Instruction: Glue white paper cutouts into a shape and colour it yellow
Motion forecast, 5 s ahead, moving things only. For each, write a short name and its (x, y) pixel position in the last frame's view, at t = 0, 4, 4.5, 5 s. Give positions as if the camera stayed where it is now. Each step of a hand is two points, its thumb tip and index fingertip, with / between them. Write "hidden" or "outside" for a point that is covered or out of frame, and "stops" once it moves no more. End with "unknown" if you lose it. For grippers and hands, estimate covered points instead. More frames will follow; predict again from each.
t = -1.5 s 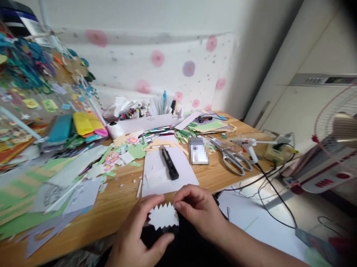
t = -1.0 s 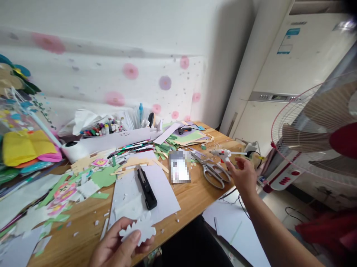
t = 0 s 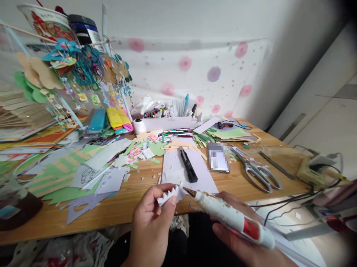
white jagged paper cutout: (171, 195) hidden (189, 189) (186, 199)
white hot glue gun: (234, 218) (282, 156) (279, 158) (279, 158)
right hand: (217, 222)/(214, 218) (275, 165)/(282, 165) (206, 192)/(203, 190) (200, 200)/(200, 203)

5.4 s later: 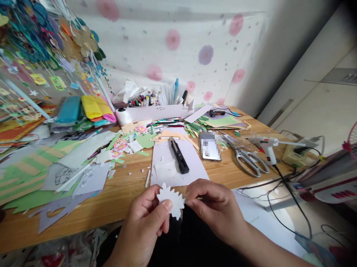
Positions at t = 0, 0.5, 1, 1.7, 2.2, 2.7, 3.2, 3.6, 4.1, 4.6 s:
white jagged paper cutout: (171, 201) (170, 201) (172, 200) (173, 200) (172, 206) (179, 214) (172, 201) (168, 197) stops
left hand: (174, 197)/(171, 198) (174, 198)/(171, 201) (174, 195)/(170, 195) (174, 196)/(172, 195) (165, 207)/(171, 201) (173, 209)/(177, 205) (173, 196)/(171, 200) (172, 193)/(171, 185) (170, 190)/(168, 184) (165, 190)/(165, 184)
right hand: (188, 198)/(188, 206) (185, 200)/(187, 206) (186, 199)/(190, 203) (186, 198)/(189, 201) (198, 199)/(194, 191) (205, 208)/(202, 199) (198, 204)/(195, 192) (191, 219)/(180, 198) (192, 225)/(182, 211) (194, 225)/(184, 213)

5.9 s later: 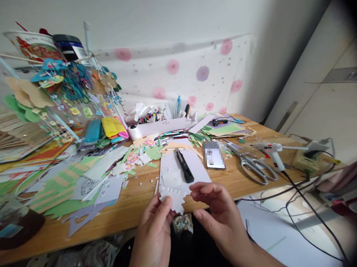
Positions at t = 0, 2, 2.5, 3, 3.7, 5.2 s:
white jagged paper cutout: (174, 197) hidden hidden hidden (158, 152) (164, 157)
right hand: (195, 209)/(202, 195) (235, 197)/(229, 200) (216, 192)/(223, 194) (201, 167)/(205, 165) (191, 154)/(189, 155) (181, 173)/(177, 172)

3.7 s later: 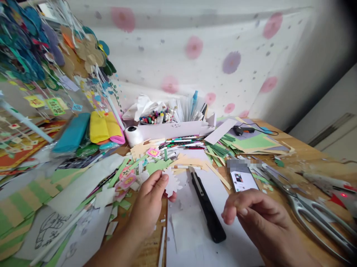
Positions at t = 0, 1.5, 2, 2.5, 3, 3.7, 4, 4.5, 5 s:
white jagged paper cutout: (170, 182) (183, 200) (182, 197) (181, 191) (170, 189) (170, 178) (169, 175) (167, 181) (180, 202)
small white rectangular paper sheet: (190, 231) (190, 231) (200, 253) (236, 253) (187, 214) (189, 253) stops
left hand: (169, 173)/(170, 181) (190, 209)/(182, 211) (182, 189)/(177, 203) (181, 188)/(181, 194) (169, 176)/(189, 202) (174, 180)/(170, 180) (169, 178)/(167, 174) (167, 178)/(169, 171) (186, 200)/(187, 193)
right hand: (239, 207)/(238, 213) (208, 226)/(200, 219) (213, 246)/(211, 247) (244, 244)/(243, 226) (198, 212)/(199, 190) (211, 223)/(203, 207) (201, 220)/(194, 220) (162, 227)/(161, 231) (193, 200)/(192, 200)

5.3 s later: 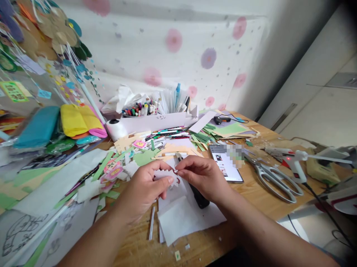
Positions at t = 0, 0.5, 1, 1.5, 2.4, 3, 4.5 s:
white jagged paper cutout: (167, 178) (168, 180) (169, 180) (171, 176) (164, 170) (168, 183) (166, 182)
left hand: (174, 176)/(172, 174) (172, 176)/(171, 176) (168, 187)/(171, 172) (174, 180)/(172, 169) (166, 171)/(161, 165) (177, 183)/(175, 175) (179, 179)/(175, 176)
right hand: (178, 172)/(178, 175) (178, 174)/(175, 178) (178, 175)/(177, 177) (182, 174)/(184, 173) (177, 177)/(179, 181) (179, 176)/(183, 179) (179, 175)/(184, 182)

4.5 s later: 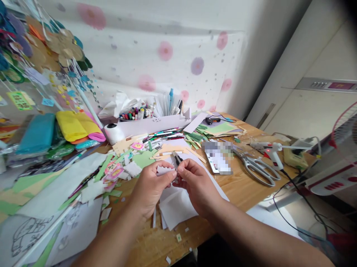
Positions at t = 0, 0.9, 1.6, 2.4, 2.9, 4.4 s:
white jagged paper cutout: (166, 174) (170, 176) (169, 175) (177, 177) (176, 177) (175, 175)
white hot glue gun: (271, 149) (271, 149) (271, 149) (271, 149) (271, 149) (278, 138)
tiny white paper piece: hidden (178, 173) (176, 173) (188, 172) (188, 170) (181, 173)
left hand: (177, 171)/(173, 169) (176, 169)/(174, 169) (178, 173)/(174, 171) (182, 173)/(179, 172) (185, 178)/(180, 178) (184, 175)/(181, 174)
right hand: (177, 166)/(181, 173) (176, 170)/(179, 172) (176, 173)/(178, 174) (188, 172)/(189, 173) (189, 170)/(189, 172) (261, 151)/(258, 149)

